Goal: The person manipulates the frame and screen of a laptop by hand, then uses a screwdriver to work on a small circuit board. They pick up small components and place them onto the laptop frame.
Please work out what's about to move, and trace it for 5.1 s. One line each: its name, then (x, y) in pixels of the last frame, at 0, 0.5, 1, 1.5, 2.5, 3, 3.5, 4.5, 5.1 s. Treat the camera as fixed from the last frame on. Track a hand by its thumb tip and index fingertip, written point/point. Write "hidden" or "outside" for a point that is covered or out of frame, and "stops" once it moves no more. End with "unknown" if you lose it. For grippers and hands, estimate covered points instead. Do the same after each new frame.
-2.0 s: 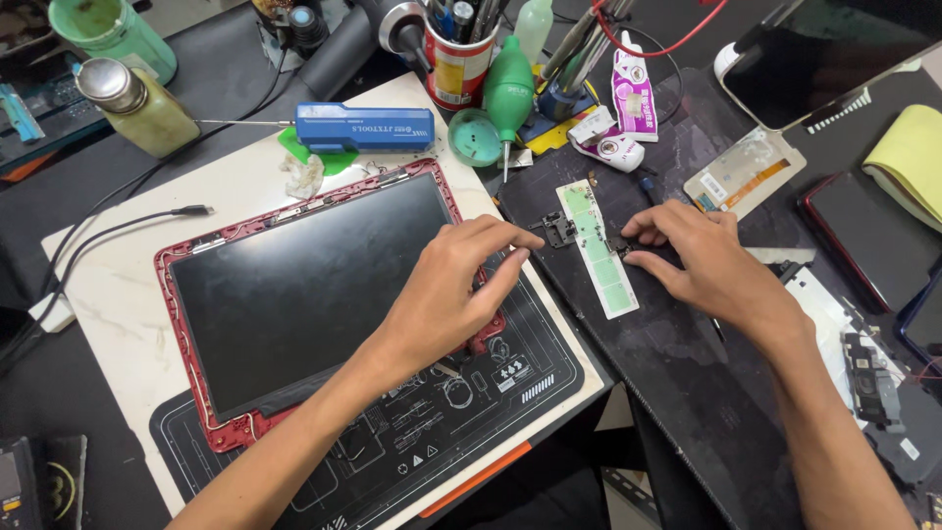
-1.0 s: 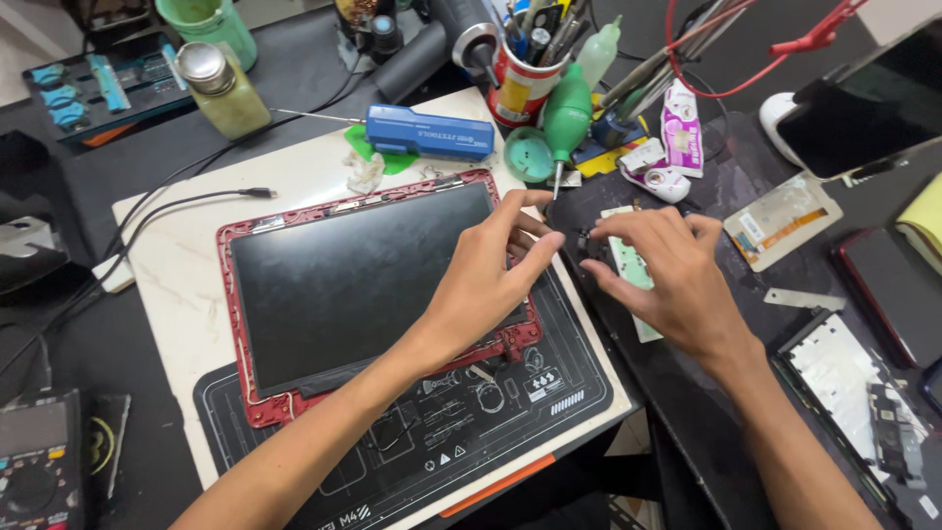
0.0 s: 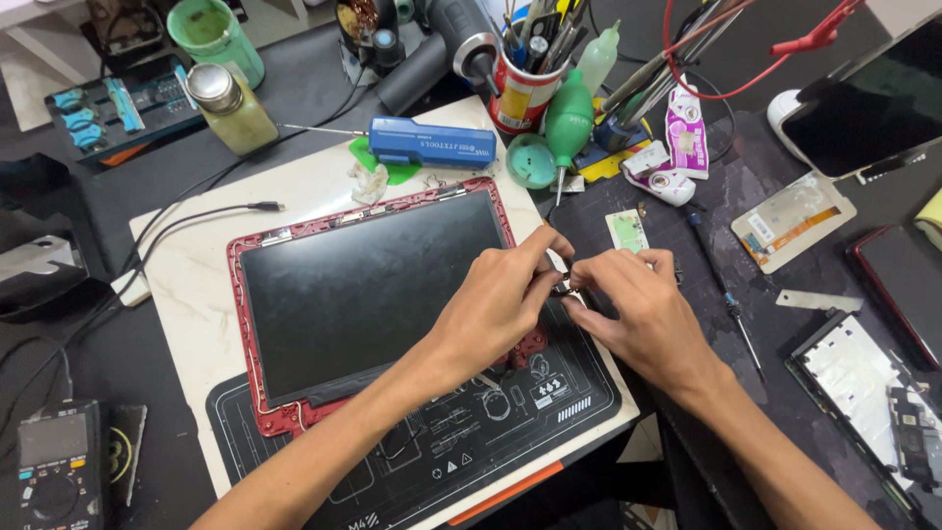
small black metal laptop hinge: (565, 284) (552, 274) (542, 290) (514, 347) (520, 343) hidden hidden (545, 340) (545, 340)
dark blue precision screwdriver: (724, 287) (724, 287) (724, 287) (724, 287) (717, 275) (779, 263) (865, 233) (861, 293) (842, 311)
left hand: (557, 272)/(566, 249) (542, 249)/(549, 240) (542, 269)/(540, 252) (487, 350)/(497, 322) (492, 357)/(512, 330) (596, 289)/(617, 274) (615, 278)/(629, 264) (632, 262)/(635, 267) (625, 275)/(627, 278)
right hand: (570, 309)/(580, 282) (575, 304)/(579, 295) (569, 318)/(563, 303) (547, 370)/(541, 350) (702, 256)/(716, 234) (772, 249)/(789, 220) (864, 234)/(900, 207) (887, 291)/(923, 289) (870, 315)/(910, 309)

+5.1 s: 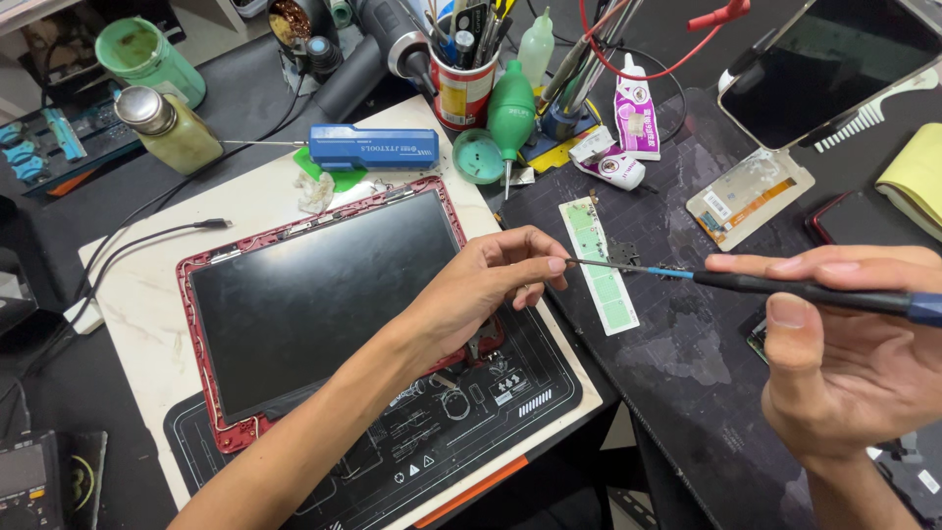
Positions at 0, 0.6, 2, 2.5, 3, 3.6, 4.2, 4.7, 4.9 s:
dark blue precision screwdriver: (765, 286) (743, 302) (527, 314) (509, 326) (504, 329) (501, 325) (657, 235) (644, 234) (646, 234)
left hand: (562, 265)/(566, 268) (553, 272)/(557, 275) (439, 366)/(463, 326) (434, 368)/(464, 327) (433, 368)/(466, 328) (433, 365)/(466, 324) (434, 366)/(467, 325) (468, 356)/(495, 316) (524, 333)/(552, 301)
right hand: (785, 290)/(825, 280) (761, 302)/(801, 289) (548, 321)/(588, 295) (519, 333)/(578, 301) (526, 337)/(578, 304) (532, 333)/(565, 301) (622, 262)/(632, 223) (622, 278)/(627, 245) (625, 279)/(631, 248)

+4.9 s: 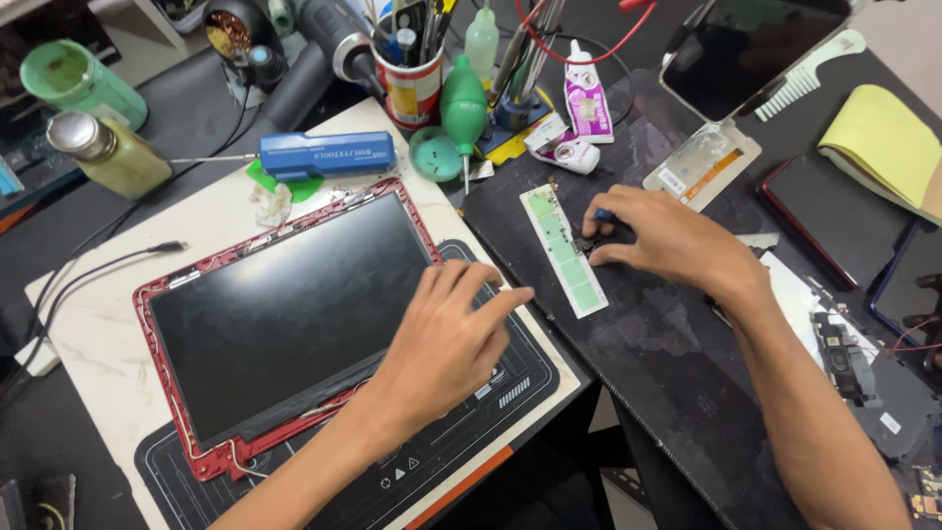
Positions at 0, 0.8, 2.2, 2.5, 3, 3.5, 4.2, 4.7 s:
small black metal laptop hinge: (584, 243) (587, 190) (540, 253) (534, 253) (529, 240) (524, 242) (535, 234) (496, 287)
dark blue precision screwdriver: (606, 218) (623, 179) (605, 284) (602, 288) (580, 287) (582, 279) (582, 292) (582, 301)
left hand: (497, 328)/(521, 293) (558, 235)/(565, 217) (529, 260)/(535, 262) (526, 255)/(530, 257) (522, 251)/(524, 245) (520, 253)/(527, 254) (519, 251)/(513, 249) (472, 274)/(485, 264)
right hand: (592, 264)/(595, 233) (591, 204)/(616, 181) (546, 288)/(537, 229) (542, 282)/(538, 226) (536, 269)/(546, 222) (528, 275)/(536, 226) (555, 257)/(548, 214) (538, 310)/(512, 272)

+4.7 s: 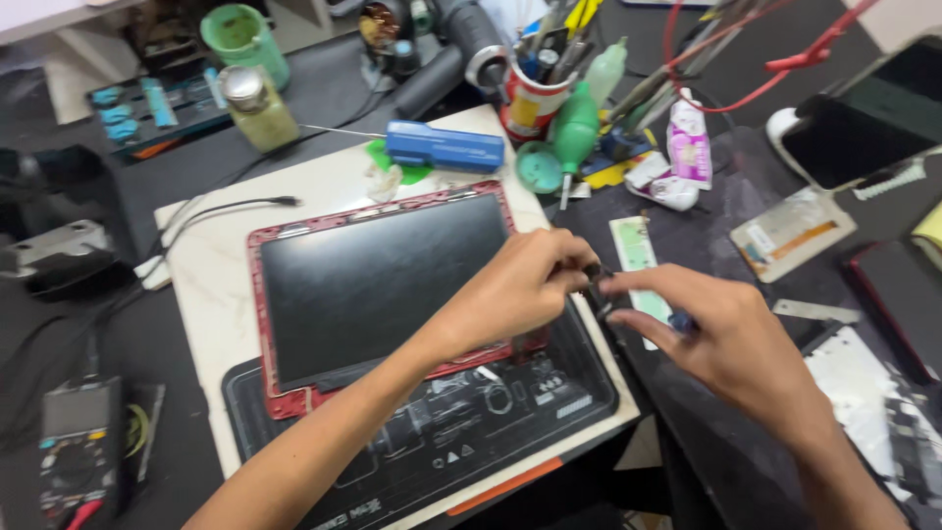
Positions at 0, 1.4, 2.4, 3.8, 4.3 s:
small black metal laptop hinge: (598, 290) (288, 407) (297, 402) hidden hidden
dark blue precision screwdriver: (680, 321) (340, 457) (366, 435) (799, 253) (815, 245)
left hand: (576, 274)/(588, 268) (254, 429)/(259, 398) (274, 434)/(278, 392) (605, 293)/(611, 277) (630, 275)/(644, 265)
right hand: (631, 322)/(616, 280) (322, 432)/(306, 409) (351, 424)/(332, 400) (803, 249)/(819, 222) (808, 250)/(824, 222)

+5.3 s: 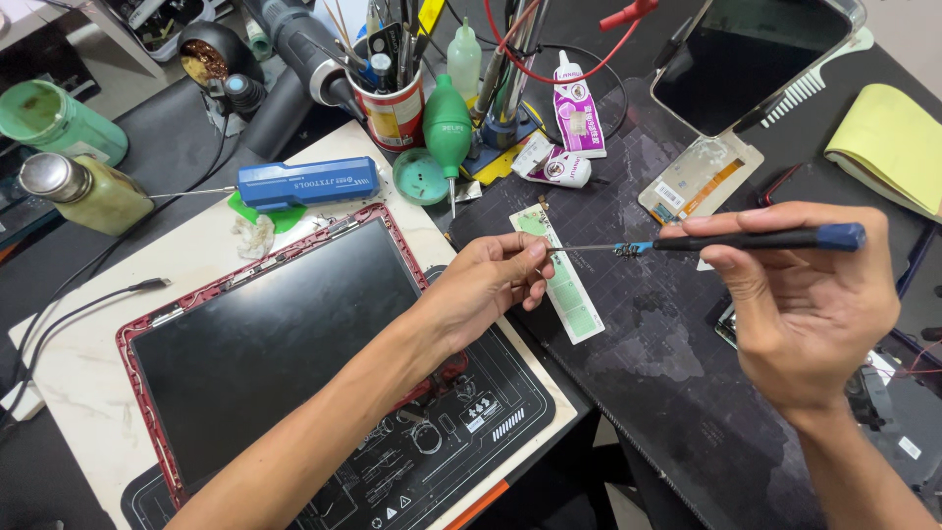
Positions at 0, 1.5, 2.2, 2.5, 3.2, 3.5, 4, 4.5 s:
small black metal laptop hinge: hidden (248, 489) (246, 486) (250, 483) (247, 484) (247, 486) (220, 499) (209, 486)
dark blue precision screwdriver: (706, 243) (337, 377) outside outside outside outside outside (392, 309)
left hand: (542, 243)/(550, 258) outside/(174, 527) outside/(152, 521) outside/(155, 521) outside/(153, 525) outside/(154, 526) outside/(153, 509) (157, 494)/(175, 467)
right hand: (721, 238)/(762, 212) (351, 363)/(344, 343) (200, 520)/(143, 514) outside outside outside outside (395, 339)/(386, 278)

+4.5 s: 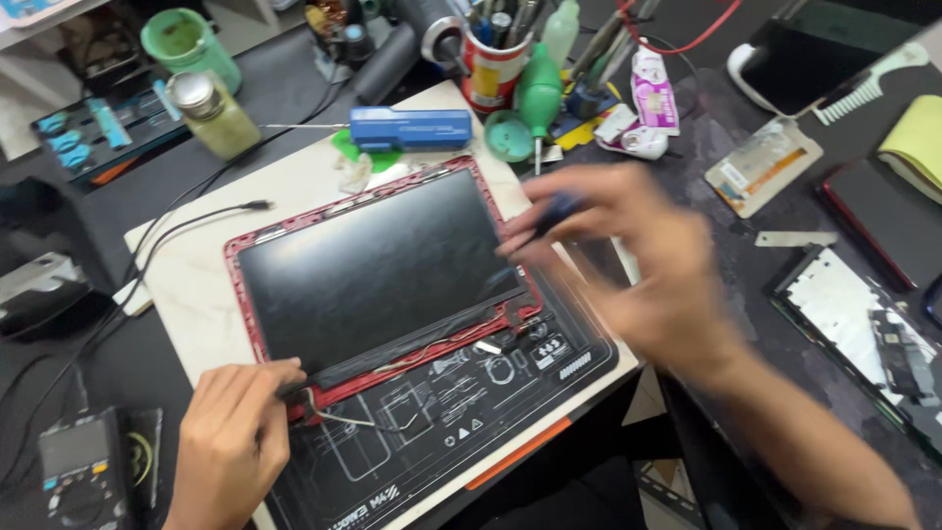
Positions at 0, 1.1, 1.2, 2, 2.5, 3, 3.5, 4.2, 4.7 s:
dark blue precision screwdriver: (539, 228) (778, 163) (777, 166) (871, 133) (866, 137) (849, 139) (583, 202) (233, 372) (220, 386)
left hand: (272, 394)/(292, 370) (635, 228)/(655, 205) (643, 217)/(653, 198) (646, 172)/(650, 183) (650, 172)/(653, 189) (600, 158)/(602, 150) (271, 367)/(270, 340) (231, 427)/(261, 405) (240, 422)/(263, 406)
right hand: (533, 259)/(543, 197) (785, 161)/(797, 134) (786, 161)/(802, 134) (901, 125)/outside (886, 132)/(936, 119) (874, 125)/(925, 99) (616, 185)/(610, 170) (268, 364)/(246, 342) (246, 398)/(220, 356)

